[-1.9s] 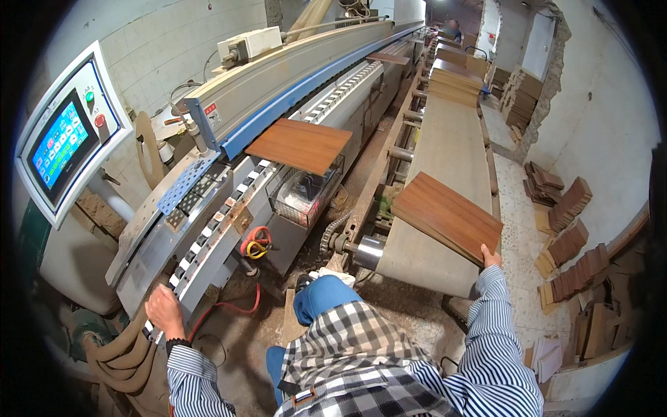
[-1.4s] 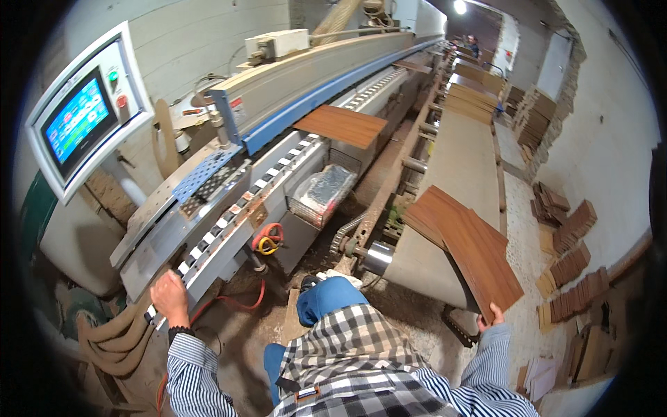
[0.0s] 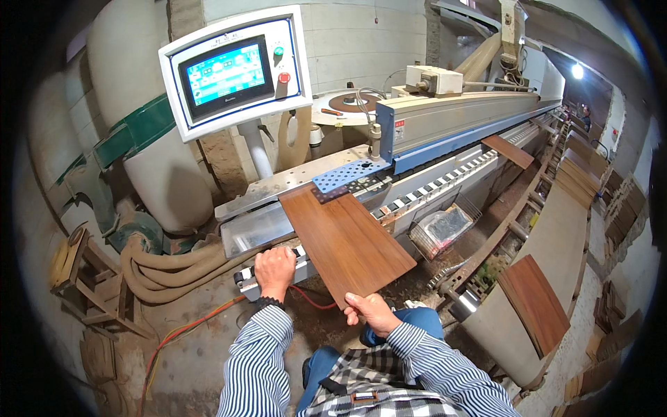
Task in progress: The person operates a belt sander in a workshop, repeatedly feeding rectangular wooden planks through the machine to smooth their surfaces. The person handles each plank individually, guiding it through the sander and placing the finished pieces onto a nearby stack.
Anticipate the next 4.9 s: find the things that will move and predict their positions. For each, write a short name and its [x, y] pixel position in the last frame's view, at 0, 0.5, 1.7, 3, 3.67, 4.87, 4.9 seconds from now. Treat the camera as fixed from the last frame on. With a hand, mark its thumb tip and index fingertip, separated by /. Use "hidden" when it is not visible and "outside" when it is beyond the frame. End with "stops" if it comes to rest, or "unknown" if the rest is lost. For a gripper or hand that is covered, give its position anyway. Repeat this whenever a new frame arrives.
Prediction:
brown wood-grain plank: [347, 241] [372, 234] [543, 145] stops
brown wood-grain plank: [535, 303] [535, 303] [535, 303] [454, 259] [343, 243] [403, 222] [405, 221]
left hand: [287, 250]/[283, 257] [286, 250]/[281, 257] [274, 248]/[269, 257] [285, 247]/[280, 256] stops
right hand: [350, 294]/[345, 311] [366, 284]/[360, 302] [519, 293]/[527, 289] [486, 325]/[484, 313] [343, 311]/[335, 308] [395, 276]/[387, 275] [399, 273]/[391, 273]

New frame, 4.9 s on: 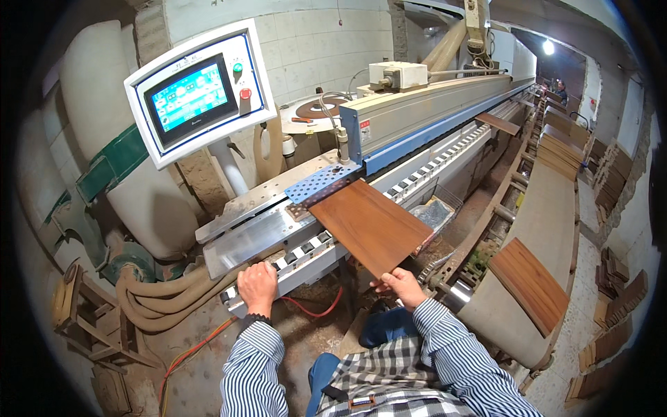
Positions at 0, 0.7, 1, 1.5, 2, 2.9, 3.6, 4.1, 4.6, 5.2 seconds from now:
brown wood-grain plank: [371, 225] [509, 126] stops
brown wood-grain plank: [529, 284] [529, 284] [531, 284] [535, 303] [383, 251] [310, 257] [335, 242] [384, 218] [465, 161] [465, 161]
brown wood-grain plank: hidden hidden hidden [529, 285] [529, 285] [529, 285] [529, 285] [529, 285] [529, 285] [518, 302]
right hand: [384, 274]/[376, 275] [547, 317]/[565, 321] [549, 324]/[552, 329] [536, 358]/[536, 352] [432, 298]/[426, 284] [320, 325]/[314, 314] [351, 301]/[345, 294] [401, 262]/[392, 270] [535, 318]/[551, 310] [520, 349]/[515, 350]

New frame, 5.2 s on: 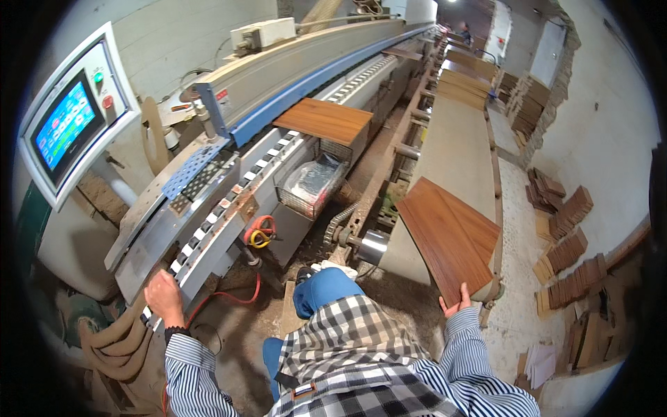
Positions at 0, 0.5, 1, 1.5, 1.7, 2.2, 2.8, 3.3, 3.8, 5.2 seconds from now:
brown wood-grain plank: [443, 240] [351, 226] [197, 249] [181, 249] [180, 249] [185, 233] [235, 185] [292, 73] stops
brown wood-grain plank: [474, 224] [474, 224] [474, 224] [474, 224] [474, 224] [474, 224] [474, 224] [474, 224] [442, 248] [145, 267]
right hand: [463, 285]/[458, 286] [411, 279]/[408, 260] [254, 288]/[248, 286] [245, 301]/[236, 290] [245, 299]/[239, 292] [260, 274]/[255, 269] [304, 217]/[299, 228] [474, 253]/[489, 247] [461, 287]/[459, 288] [244, 301]/[236, 291]

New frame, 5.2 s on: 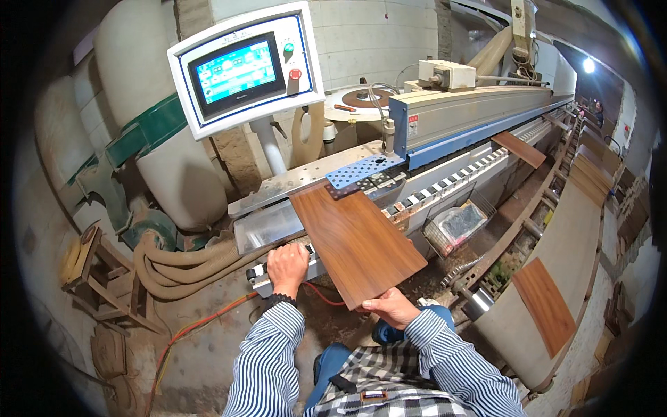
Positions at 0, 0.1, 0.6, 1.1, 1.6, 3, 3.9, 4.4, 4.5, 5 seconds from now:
brown wood-grain plank: [357, 241] [357, 241] [379, 234] [412, 221] [532, 140] stops
brown wood-grain plank: [544, 305] [544, 305] [544, 305] [544, 305] [544, 305] [511, 283] [358, 242] [366, 238] [370, 237] [399, 224]
left hand: [301, 247]/[296, 254] [301, 246]/[296, 254] [299, 246]/[294, 255] [298, 246]/[293, 255] [287, 245]/[285, 253] [298, 246]/[294, 254] stops
right hand: [365, 302]/[357, 291] [363, 302]/[356, 291] [383, 289]/[381, 284] [414, 270]/[409, 270] [481, 275]/[475, 274] [511, 346]/[511, 330] [357, 308]/[348, 299] [362, 302]/[357, 295] [367, 299]/[362, 295] [400, 279]/[394, 279]

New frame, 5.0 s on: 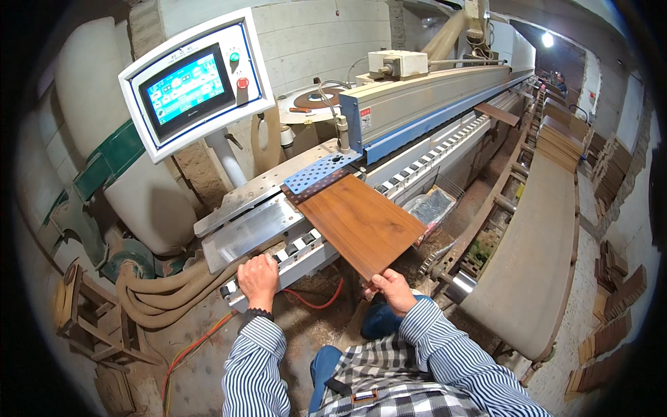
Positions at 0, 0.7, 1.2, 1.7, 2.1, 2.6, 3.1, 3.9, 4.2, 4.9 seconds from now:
brown wood-grain plank: [361, 221] [506, 114] stops
left hand: [268, 256]/[265, 266] [254, 261]/[251, 269] [244, 261]/[237, 265] [241, 266]/[236, 269] [249, 264]/[244, 272] stops
right hand: [374, 275]/[368, 275] [432, 267]/[423, 278] [429, 298]/[420, 304] [421, 305]/[416, 314] [424, 302]/[426, 301] [420, 302]/[419, 303] stops

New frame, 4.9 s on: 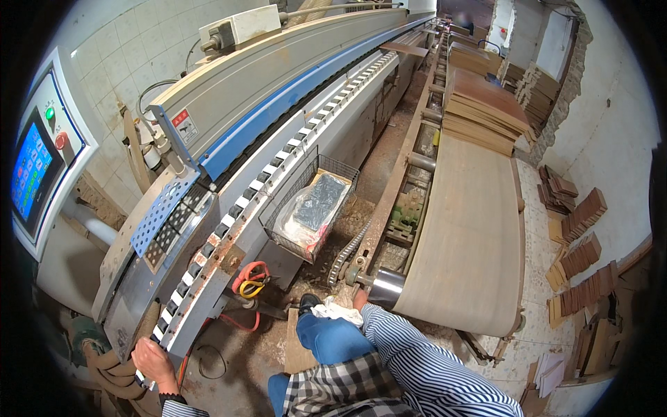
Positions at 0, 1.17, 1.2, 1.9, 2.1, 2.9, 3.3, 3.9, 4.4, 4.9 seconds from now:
large reddish-brown wooden panel: [489, 96] [489, 96] [489, 96] [489, 96] [489, 96] [489, 96] [489, 96] [489, 96] [489, 96] [529, 229]
left hand: [147, 340]/[150, 348] [146, 340]/[149, 348] [146, 340]/[149, 348] [145, 340]/[147, 346] [145, 338]/[146, 343] [144, 339]/[144, 342] [143, 340]/[144, 346] [143, 339]/[145, 347] [145, 334]/[145, 337] [148, 320]/[152, 326]
right hand: [353, 293]/[352, 291] [355, 291]/[353, 290] [355, 291]/[353, 290] [355, 293]/[353, 294] [355, 291]/[353, 291] [353, 293]/[353, 291] [353, 294]/[353, 292] [352, 293]/[353, 292] [440, 316]/[441, 303] [548, 274]/[554, 269]

